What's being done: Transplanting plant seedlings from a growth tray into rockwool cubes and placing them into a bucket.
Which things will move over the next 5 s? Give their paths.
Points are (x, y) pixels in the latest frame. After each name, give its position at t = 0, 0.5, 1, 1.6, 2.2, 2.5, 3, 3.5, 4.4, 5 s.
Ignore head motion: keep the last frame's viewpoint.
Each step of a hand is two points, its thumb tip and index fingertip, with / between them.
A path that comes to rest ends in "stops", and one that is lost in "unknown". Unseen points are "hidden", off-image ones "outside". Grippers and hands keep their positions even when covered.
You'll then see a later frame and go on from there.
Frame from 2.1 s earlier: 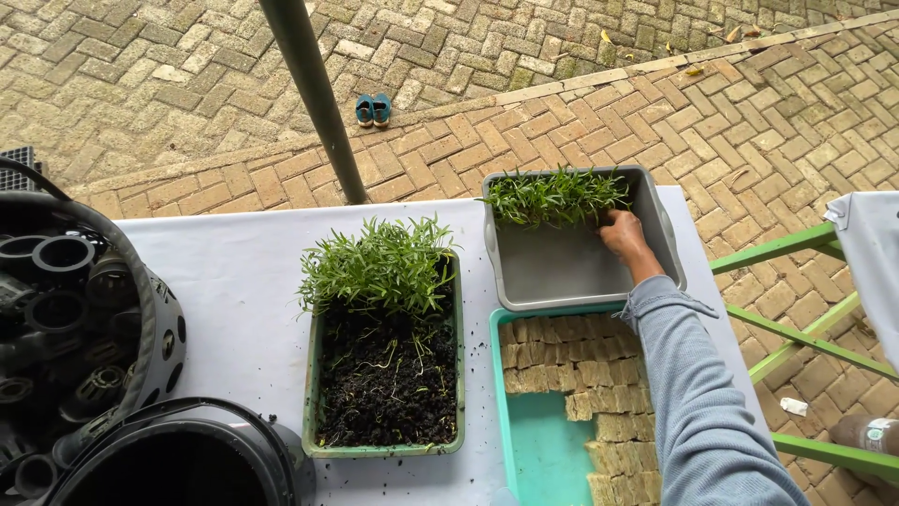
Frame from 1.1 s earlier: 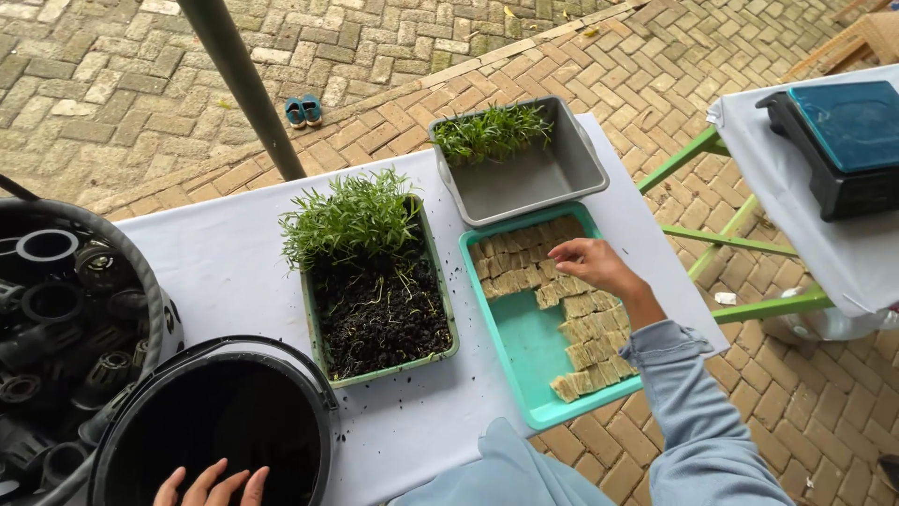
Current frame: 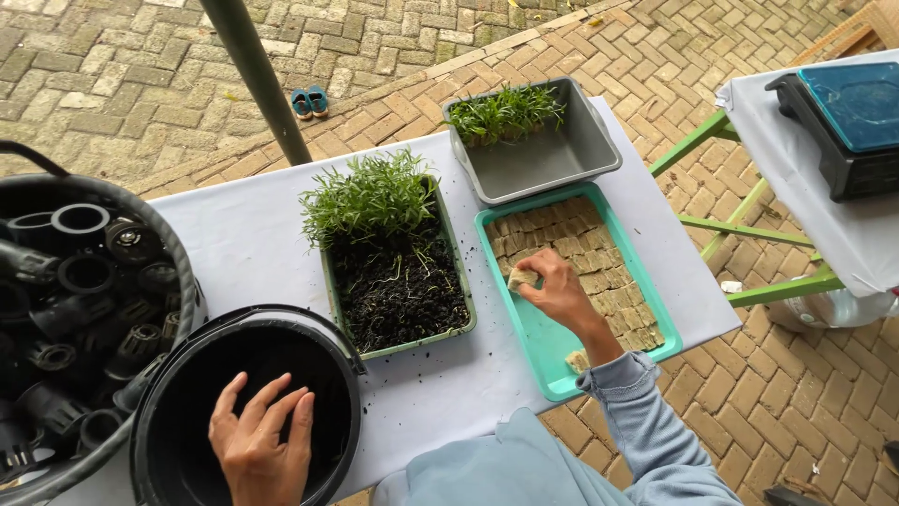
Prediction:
tan rockwool cube: (521, 280) (565, 312) (581, 320) (585, 319) (562, 332) (559, 334) (556, 335) (547, 342) (548, 316) (411, 316)
black plastic net pot: hidden hidden hidden hidden hidden hidden (57, 388) (3, 350) (48, 381) (10, 420)
left hand: (306, 398)/(297, 394) (180, 449)/(176, 440) (30, 400)/outside (143, 351)/(106, 344) (141, 383)/(95, 349) (115, 389)/(60, 371) (89, 390)/(61, 397) (46, 357)/outside (78, 362)/(10, 351) (420, 342)/(408, 326)
right hand: (522, 285)/(521, 267) (561, 319)/(572, 295) (576, 322)/(585, 298) (582, 327)/(587, 302) (558, 339)/(560, 313) (556, 343)/(557, 322) (550, 342)/(554, 323) (545, 347)/(546, 328) (554, 323)/(551, 299) (429, 329)/(424, 296)

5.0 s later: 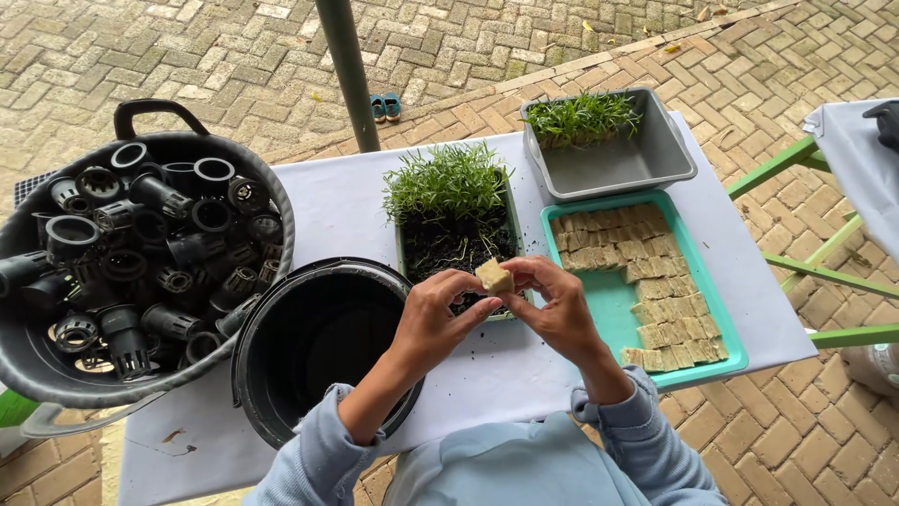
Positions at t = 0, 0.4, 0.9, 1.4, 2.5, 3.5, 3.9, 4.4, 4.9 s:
tan rockwool cube: (493, 277) (486, 282) (423, 300) hidden hidden (510, 340) stops
left hand: (498, 304)/(486, 289) (484, 301)/(478, 290) (419, 321)/(411, 311) (320, 351)/(318, 352) (316, 350)/(314, 350) (391, 246)/(389, 238) (343, 242)/(337, 228) (329, 248)/(323, 238) (325, 247)/(321, 237)
right hand: (504, 296)/(503, 264) (502, 302)/(497, 278) (438, 314)/(430, 282) (378, 324)/(377, 318) (363, 338)/(366, 332) (517, 344)/(509, 328) (475, 252)/(474, 248) (488, 208)/(497, 209) (493, 200)/(497, 199)

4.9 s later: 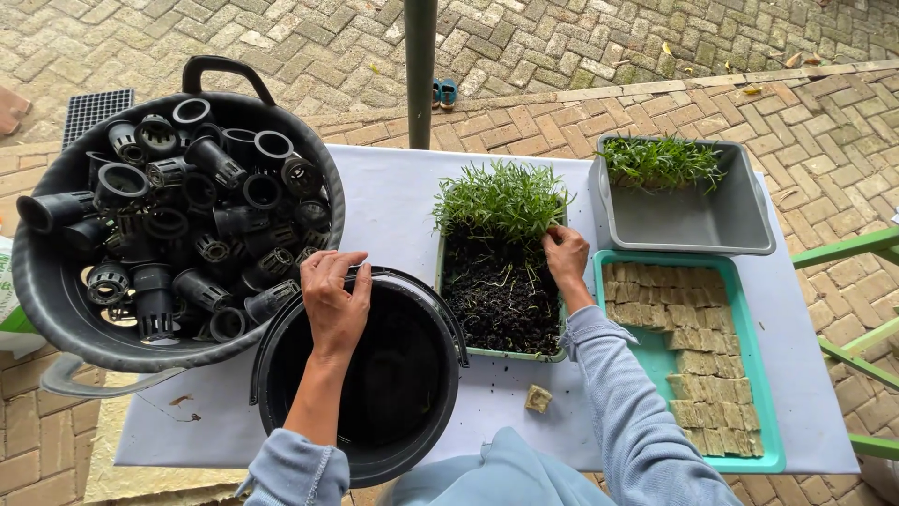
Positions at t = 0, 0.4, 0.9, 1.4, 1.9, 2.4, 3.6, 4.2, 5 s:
small bunch of green seedlings: hidden (556, 249) (540, 272) (540, 284) (530, 281) (522, 281) (510, 270) (513, 275) (509, 282)
left hand: (368, 267)/(365, 256) (368, 267)/(367, 258) (387, 275)/(386, 266) (390, 278)/(389, 274) (418, 283)/(419, 273) (518, 289)/(515, 288) (504, 279)/(505, 278) stops
right hand: (544, 233)/(548, 232) (561, 240)/(562, 240) (541, 273)/(540, 268) (534, 286)/(537, 282) (531, 280)/(533, 274) (522, 282)/(514, 270) (544, 281)/(542, 273) (555, 295)/(550, 286) (526, 304)/(530, 297)

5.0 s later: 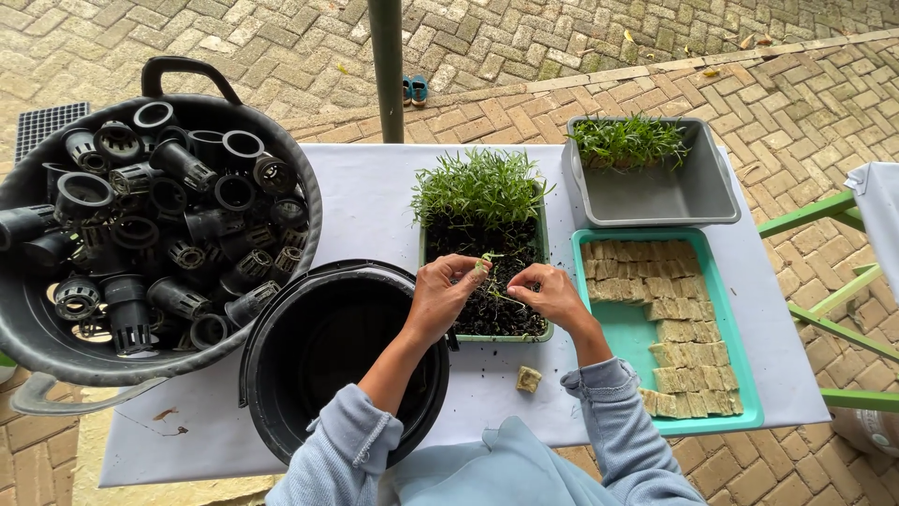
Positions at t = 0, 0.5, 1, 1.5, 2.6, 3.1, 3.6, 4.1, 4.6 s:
right hand: (509, 293)/(512, 286) (508, 286)/(510, 271) (519, 218)/(527, 222) (522, 214)/(522, 211) (527, 218)/(530, 206) (529, 230)/(537, 221) (524, 216)/(526, 214) (537, 216)/(536, 216) (518, 276)/(521, 273)

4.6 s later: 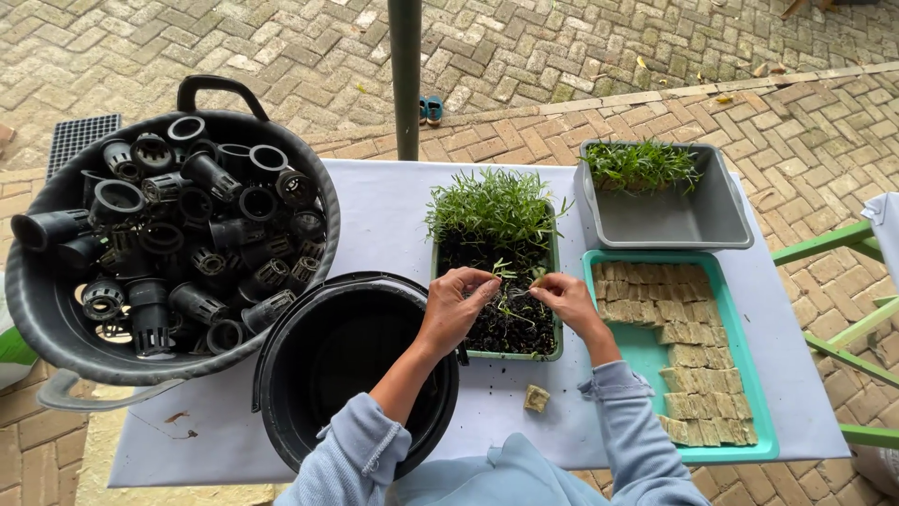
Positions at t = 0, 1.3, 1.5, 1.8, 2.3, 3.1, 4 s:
right hand: (529, 290)/(531, 287) (505, 297)/(518, 267) (532, 270)/(538, 252) (540, 258)/(539, 251) (536, 230)/(542, 231) (524, 283)/(522, 281) (527, 288)/(521, 281)

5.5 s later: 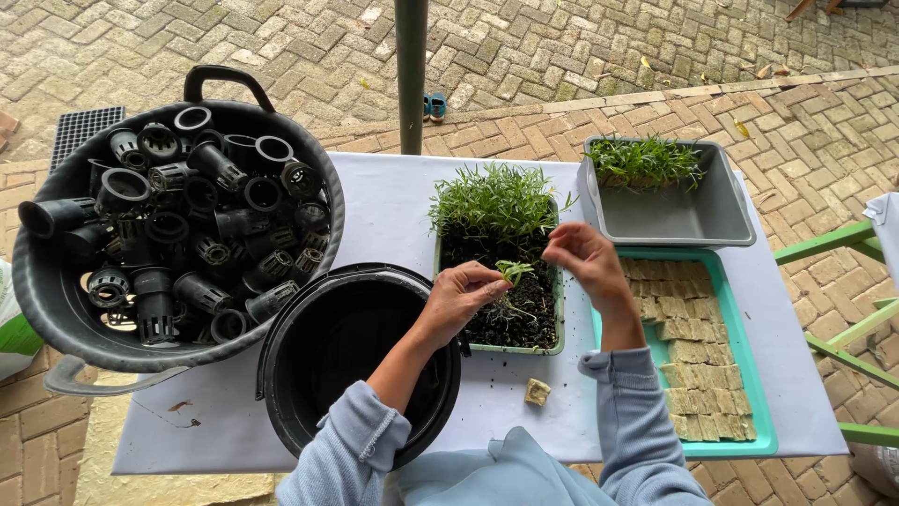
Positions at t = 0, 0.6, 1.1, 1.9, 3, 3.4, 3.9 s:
right hand: (545, 259)/(547, 238) (536, 228)/(542, 223) (550, 225)/(554, 228) (524, 279)/(520, 276) (509, 292)/(508, 273) (508, 293)/(505, 274) (505, 297)/(499, 272)

